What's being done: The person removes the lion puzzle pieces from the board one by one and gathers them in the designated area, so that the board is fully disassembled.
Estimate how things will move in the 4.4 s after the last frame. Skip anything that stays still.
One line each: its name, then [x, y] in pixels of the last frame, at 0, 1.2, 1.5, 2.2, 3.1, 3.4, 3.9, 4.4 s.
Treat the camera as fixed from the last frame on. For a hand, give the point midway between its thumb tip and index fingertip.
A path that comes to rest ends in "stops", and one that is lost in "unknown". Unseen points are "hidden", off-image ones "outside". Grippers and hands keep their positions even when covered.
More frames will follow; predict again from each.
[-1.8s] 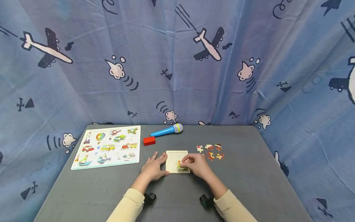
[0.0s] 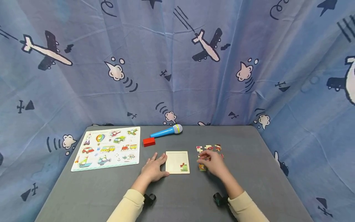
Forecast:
green and red corner jigsaw piece: [184, 167] [183, 166] [189, 163] [199, 161] [212, 162] [215, 162] [220, 162] [223, 164]
right hand: [204, 158] [190, 163] [195, 161] [206, 160] [218, 160] [222, 159] [228, 158] [231, 161]

